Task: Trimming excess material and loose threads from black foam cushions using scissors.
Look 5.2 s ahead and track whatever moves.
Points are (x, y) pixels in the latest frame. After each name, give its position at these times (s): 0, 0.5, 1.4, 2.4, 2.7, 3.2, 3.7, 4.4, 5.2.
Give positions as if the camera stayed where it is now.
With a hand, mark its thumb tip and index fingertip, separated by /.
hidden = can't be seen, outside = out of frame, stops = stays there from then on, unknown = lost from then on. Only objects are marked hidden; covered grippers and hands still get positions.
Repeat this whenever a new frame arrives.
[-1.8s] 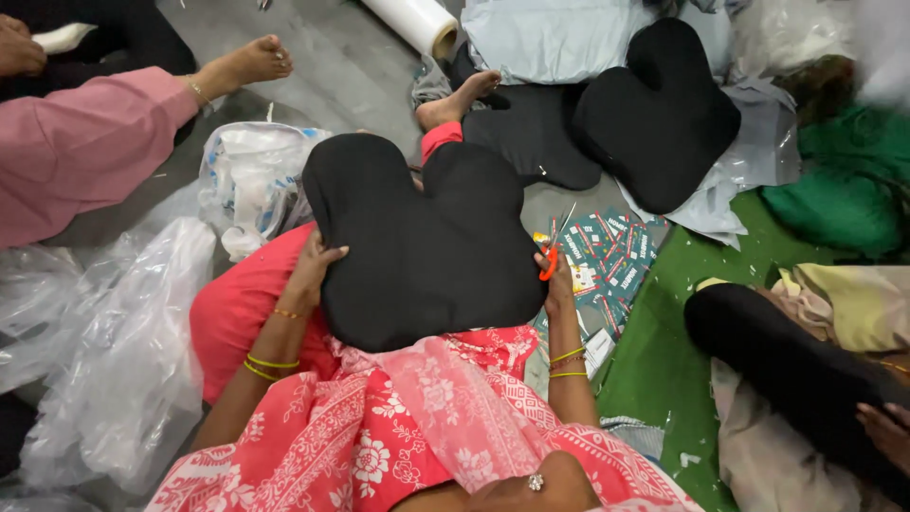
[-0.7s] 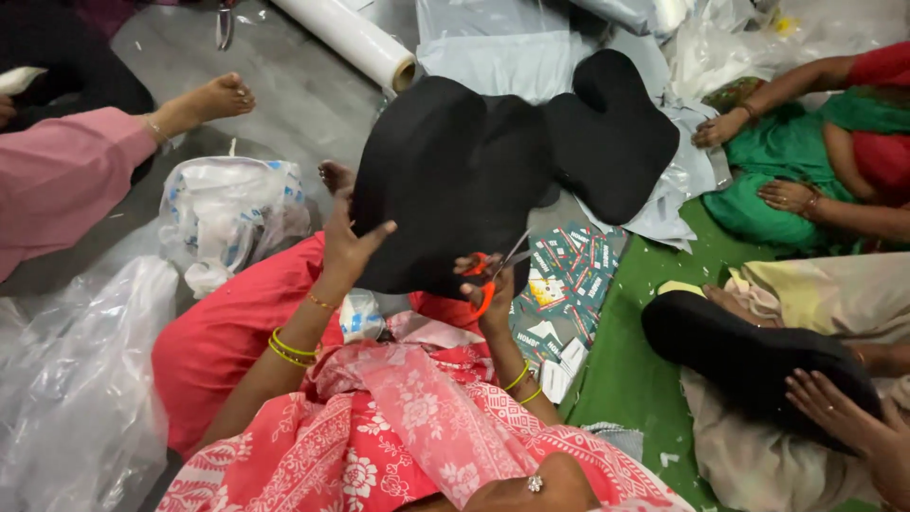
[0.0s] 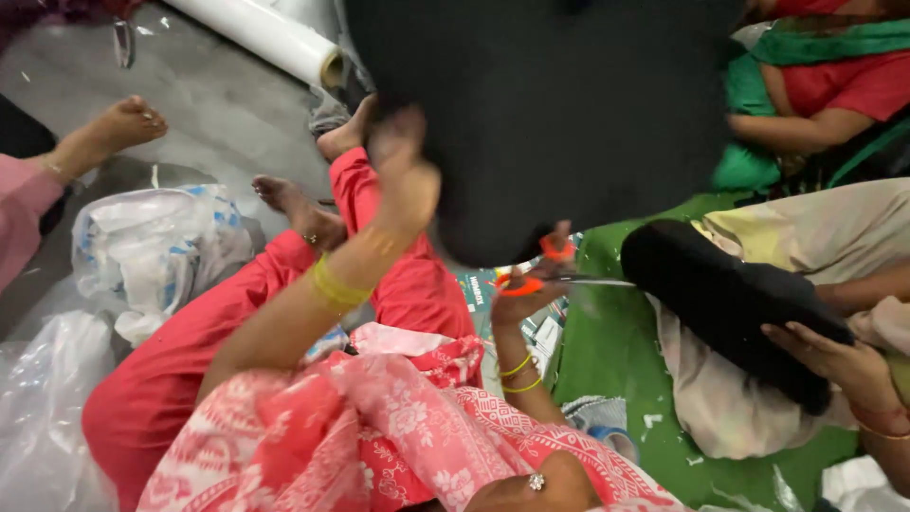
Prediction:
orange-handled scissors: (547, 276) (495, 254) (437, 69) (473, 165) (492, 141) (524, 117) (561, 197) (511, 227) (467, 255)
black foam cushion: (547, 107) (582, 181) stops
black foam cushion with orange tag: (402, 162) (402, 162) (402, 162) (402, 162) (423, 131) (428, 136) (403, 180) (457, 189) (248, 211)
left hand: (425, 148)/(421, 122) (415, 299)/(427, 289) (329, 297)/(340, 278) (343, 295)/(356, 274) (339, 293)/(353, 273) (335, 273)/(342, 256) (283, 259)/(275, 233) (333, 351)/(279, 309) (129, 231)/(102, 194)
right hand: (519, 264)/(555, 250) (483, 250)/(496, 235) (425, 84)/(432, 71) (459, 153)/(466, 163) (471, 134)/(479, 137) (503, 113)/(506, 115) (529, 190)/(527, 174) (476, 202)/(476, 183) (464, 248)/(465, 235)

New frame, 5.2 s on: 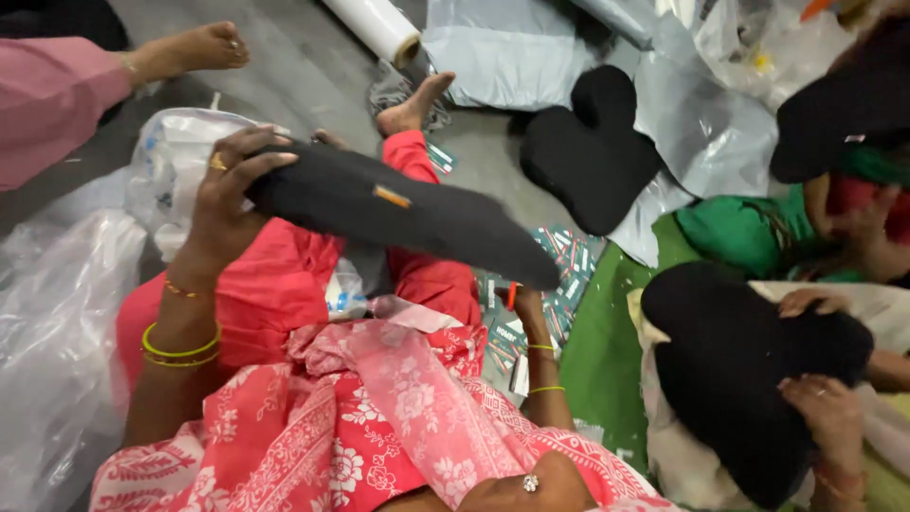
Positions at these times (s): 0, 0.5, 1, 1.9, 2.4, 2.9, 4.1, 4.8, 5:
orange-handled scissors: (512, 294) (479, 276) (411, 280) (407, 280) (382, 281) (380, 283) (400, 279) (394, 286) (396, 286)
black foam cushion with orange tag: (398, 210) (364, 222) (371, 220) (330, 221) (321, 213) stops
left hand: (285, 198)/(292, 161) (261, 184)/(254, 137) (283, 239)/(310, 195) (246, 201)/(284, 205) (248, 191)/(284, 203) (249, 185)/(283, 200) (255, 189)/(286, 199) (263, 183)/(291, 198) (263, 184)/(289, 198)
right hand: (512, 287)/(514, 276) (464, 276)/(473, 248) (406, 302)/(409, 268) (410, 309)/(412, 269) (393, 306)/(391, 265) (389, 306)/(387, 274) (397, 309)/(406, 265) (408, 313)/(402, 277) (408, 314)/(407, 276)

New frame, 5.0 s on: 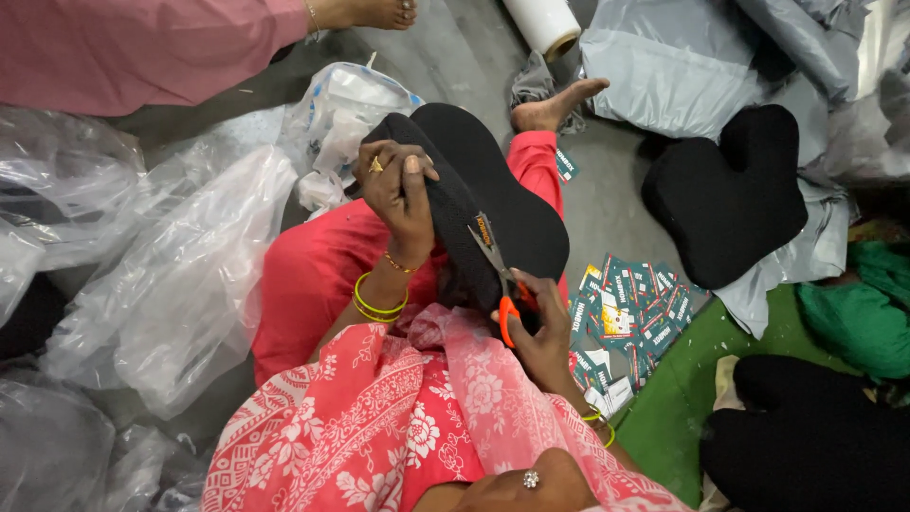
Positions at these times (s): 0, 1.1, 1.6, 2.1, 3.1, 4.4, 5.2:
orange-handled scissors: (503, 282) (504, 290) (504, 286) (502, 288) (504, 286) (529, 286) (568, 259)
black foam cushion with orange tag: (473, 208) (483, 213) (485, 212) (484, 213) (484, 212) (481, 222) (488, 221)
left hand: (414, 155)/(432, 174) (417, 158)/(436, 176) (424, 164)/(441, 185) (426, 166)/(440, 186) (428, 168)/(442, 187) (409, 166)/(427, 180) (533, 270)/(466, 205)
right hand: (508, 312)/(517, 275) (507, 313)/(509, 284) (510, 308)/(513, 276) (500, 311)/(510, 281) (506, 307)/(510, 276) (521, 305)/(531, 273) (568, 257)/(568, 239)

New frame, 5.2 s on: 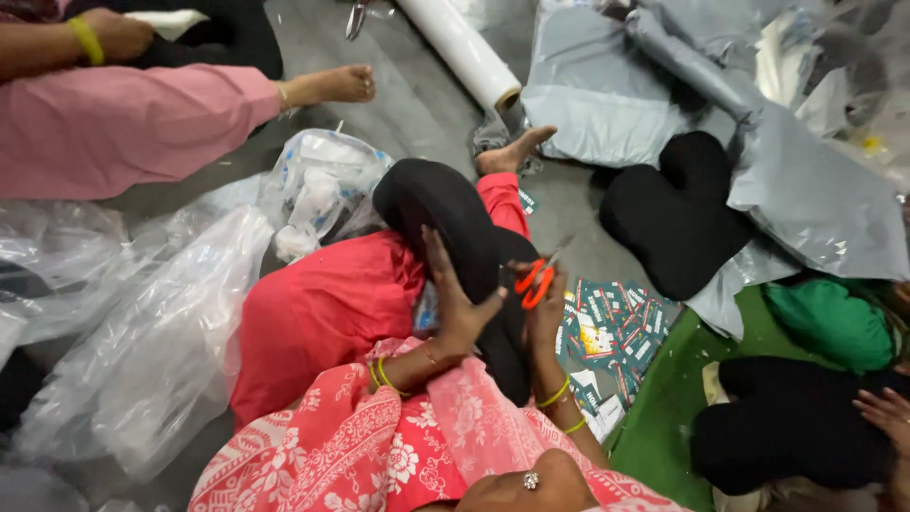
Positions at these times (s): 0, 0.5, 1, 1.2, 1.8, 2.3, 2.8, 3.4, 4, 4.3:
orange-handled scissors: (540, 276) (511, 266) (496, 286) (513, 282) (516, 241) (512, 219) (508, 232) (517, 229) (522, 242) (516, 256)
black foam cushion with orange tag: (458, 249) (463, 205) (453, 235) (450, 237) (450, 251) (445, 252) (443, 257) stops
left hand: (504, 289)/(432, 235) (483, 181)/(461, 90) (481, 171)/(455, 153) (476, 170)/(447, 160) (467, 185)/(470, 196) (462, 187)/(468, 195) (458, 190)/(452, 205) (454, 188)/(460, 198) stops
right hand: (539, 274)/(539, 258) (514, 286)/(503, 241) (487, 309)/(491, 270) (502, 296)/(511, 267) (519, 253)/(521, 224) (518, 242)/(515, 216) (515, 244)/(514, 219) (523, 256)/(522, 228) (529, 261)/(531, 236) (526, 268)/(526, 243)

